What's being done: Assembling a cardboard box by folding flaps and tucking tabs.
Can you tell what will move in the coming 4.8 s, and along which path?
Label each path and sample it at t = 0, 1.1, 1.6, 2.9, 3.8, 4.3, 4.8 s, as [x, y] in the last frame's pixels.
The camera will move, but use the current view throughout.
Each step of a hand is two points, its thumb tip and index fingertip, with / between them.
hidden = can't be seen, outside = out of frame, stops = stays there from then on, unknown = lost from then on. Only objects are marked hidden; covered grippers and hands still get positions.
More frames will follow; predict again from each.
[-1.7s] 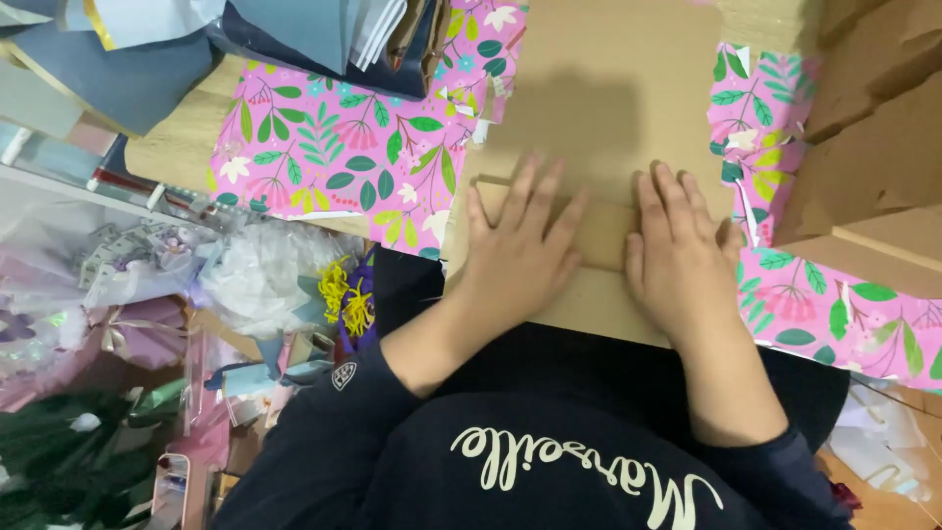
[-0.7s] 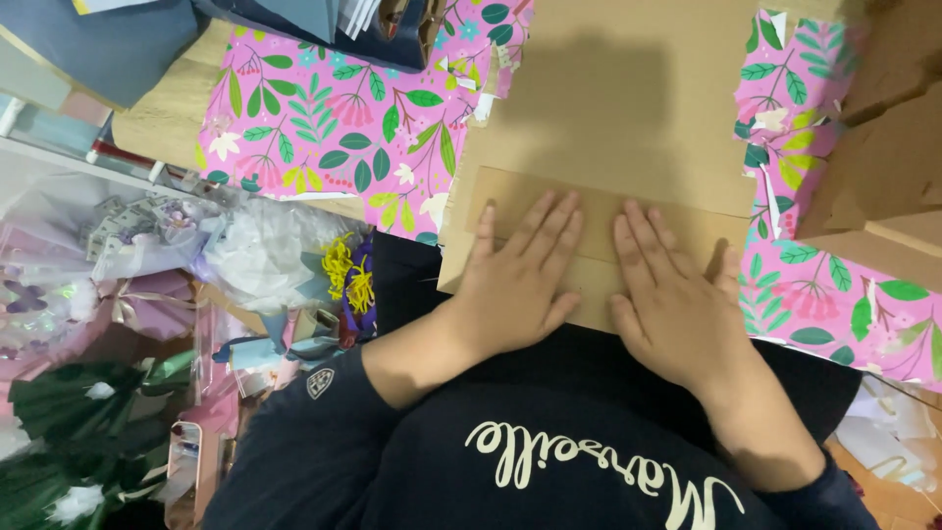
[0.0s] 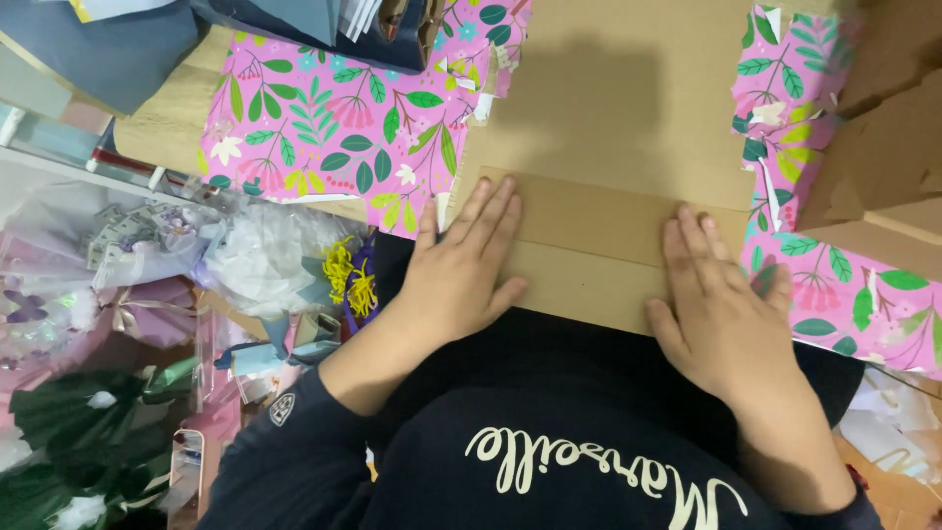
flat brown cardboard box blank: [621, 130] [615, 154] [609, 192] [612, 142] [611, 146] stops
left hand: [520, 285]/[518, 199] [462, 240]/[428, 184] [499, 280]/[486, 258] [513, 178]/[457, 121] [564, 260]/[554, 179] [570, 279]/[540, 181] [522, 267]/[478, 172]
right hand: [652, 303]/[668, 224] [691, 294]/[779, 230] [750, 347]/[793, 349] [706, 206]/[766, 151] [564, 295]/[564, 221] [583, 296]/[588, 222] [651, 292]/[679, 218]

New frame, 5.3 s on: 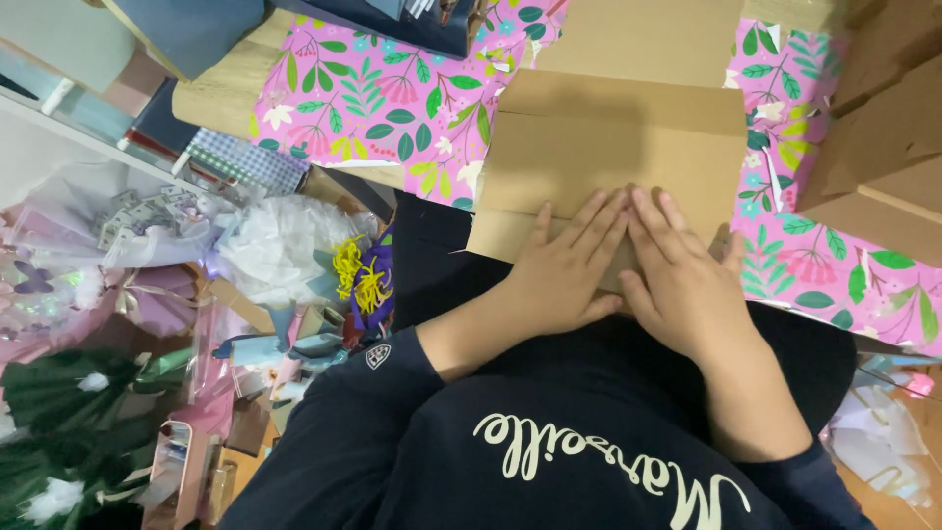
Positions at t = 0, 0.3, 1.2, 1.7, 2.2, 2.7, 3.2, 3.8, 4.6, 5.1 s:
flat brown cardboard box blank: [621, 125] [619, 126] [622, 130] [631, 141] [628, 141] [629, 145] [632, 149] [629, 155] [617, 156] [625, 144]
left hand: [623, 303]/[628, 217] [623, 291]/[613, 206] [503, 237]/[483, 180] [516, 243]/[475, 201] [511, 196]/[529, 169] [545, 199]/[529, 174] [548, 210]/[497, 135] [539, 229]/[576, 189] [591, 260]/[575, 184] [596, 256]/[578, 175]
right hand: [624, 277]/[626, 213] [634, 278]/[643, 207] [692, 252]/[752, 198] [779, 252]/[856, 234] [735, 226]/[726, 221] [728, 209]/[741, 215] [710, 224]/[731, 225] [701, 252]/[709, 226] [570, 290]/[599, 217] [598, 270]/[625, 200]

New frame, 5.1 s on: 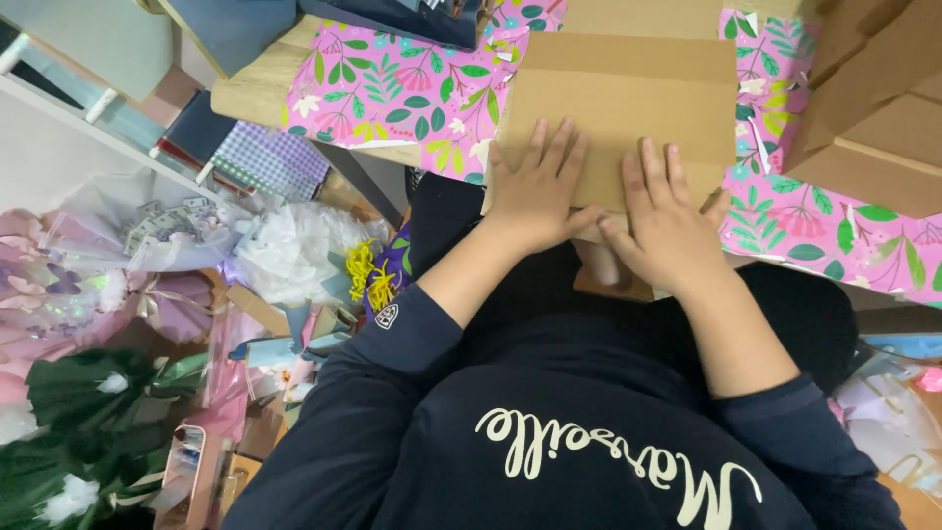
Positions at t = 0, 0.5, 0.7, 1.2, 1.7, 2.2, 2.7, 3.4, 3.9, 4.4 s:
flat brown cardboard box blank: [626, 106] [632, 107] [647, 104] [661, 87] [662, 93] [660, 86] [658, 89] [671, 77] [669, 88] [666, 92]
left hand: [603, 213]/[584, 141] [585, 252]/[621, 178] [594, 241]/[622, 182] [621, 217]/[635, 142] [629, 239]/[631, 162] [635, 234]/[621, 162] [592, 227]/[578, 159] [584, 198]/[572, 134] [569, 145]/[564, 93] [568, 149]/[539, 116]
right hand: [605, 224]/[627, 159] [613, 259]/[633, 160] [620, 252]/[646, 155] [617, 214]/[657, 126] [629, 246]/[631, 174] [639, 264]/[655, 172] [695, 249]/[716, 182] [689, 221]/[732, 166] [746, 167]/[810, 119] [774, 140]/[801, 111]

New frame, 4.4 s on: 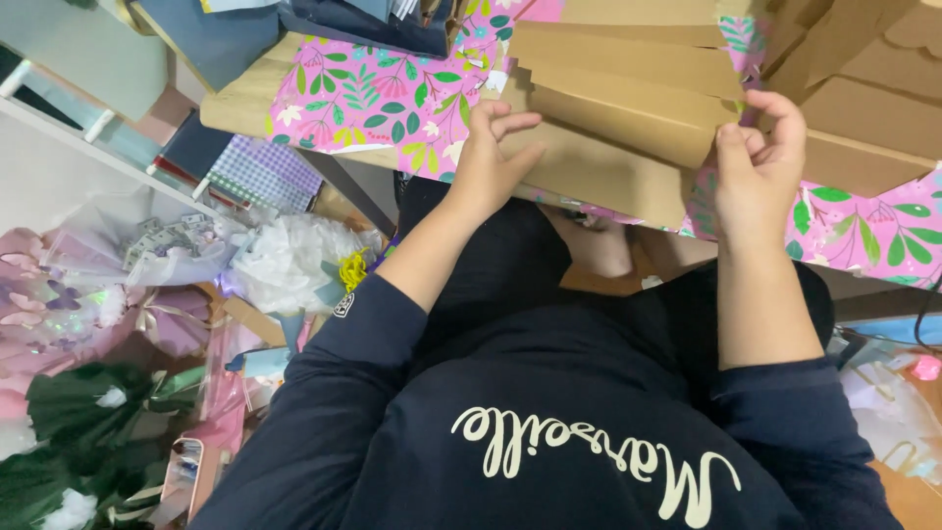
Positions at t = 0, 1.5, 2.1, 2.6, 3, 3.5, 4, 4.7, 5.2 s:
flat brown cardboard box blank: [626, 88] [633, 108] [627, 101] [626, 93] [626, 90] [624, 82] [620, 95] [608, 105] [614, 98]
left hand: [539, 146]/[510, 116] [547, 155]/[528, 158] [555, 153]/[553, 130] [569, 123]/[553, 123] [575, 83]/[541, 108] [578, 88]/[536, 66] [562, 115]/[562, 90] [585, 152]/[571, 120] [599, 191]/[604, 155]
right hand: [729, 129]/[751, 100] [676, 160]/[690, 149] [666, 168]/[670, 166] [675, 139]/[700, 127] [673, 117]/[712, 96] [671, 105]/[720, 60] [653, 138]/[716, 77] [592, 213]/[613, 154] [632, 216]/[671, 155]

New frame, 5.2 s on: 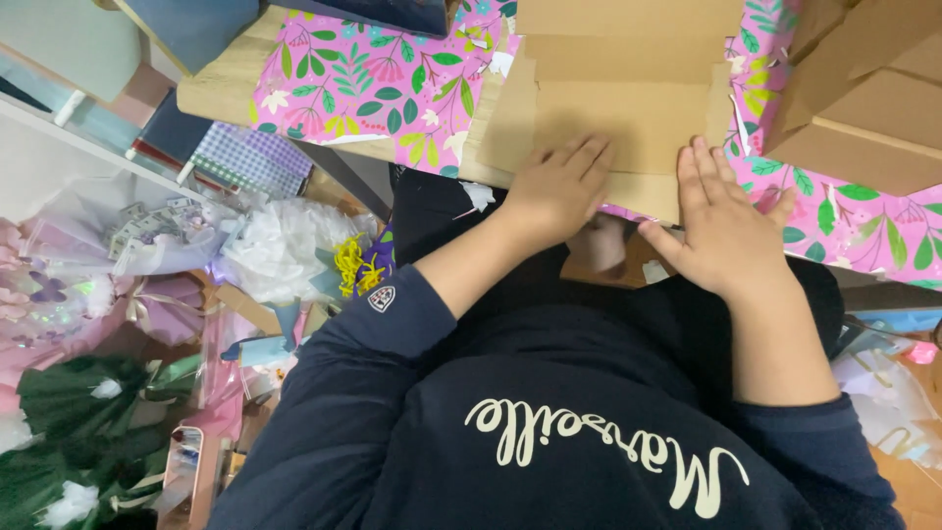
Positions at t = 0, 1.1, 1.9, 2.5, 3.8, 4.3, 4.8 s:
flat brown cardboard box blank: [626, 85] [616, 78] [535, 78] [599, 102] [580, 104] stops
left hand: [605, 185]/[611, 147] [550, 141]/[535, 157] [377, 112]/[392, 110] [483, 225]/[466, 170] [572, 165]/[567, 141] [577, 136]/[592, 124] [627, 240]/[634, 152]
right hand: [641, 217]/[685, 150] [720, 205]/[767, 147] [616, 176]/[665, 104] [666, 199]/[649, 183] [693, 165]/[697, 146] [662, 138]/[708, 125] [644, 212]/[644, 162]

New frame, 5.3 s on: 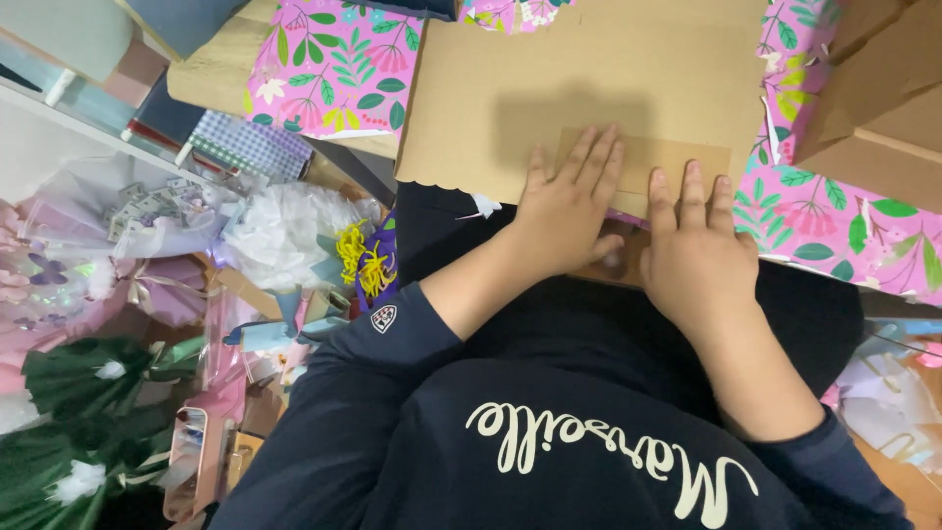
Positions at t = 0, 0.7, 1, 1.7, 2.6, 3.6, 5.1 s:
flat brown cardboard box blank: [596, 100] [593, 100] [580, 84] [603, 83] [605, 66] [609, 54] [589, 60]
left hand: [619, 243]/[619, 148] [529, 207]/[520, 181] [520, 169]/[499, 177] [545, 218]/[535, 145] [484, 171]/[477, 166] [468, 187]/[470, 148] [482, 201]/[482, 172]
right hand: [652, 255]/[658, 179] [549, 230]/[557, 183] [547, 167]/[558, 134] [555, 218]/[567, 147] [545, 186]/[552, 146] [539, 175]/[530, 154] [657, 190]/[662, 168]

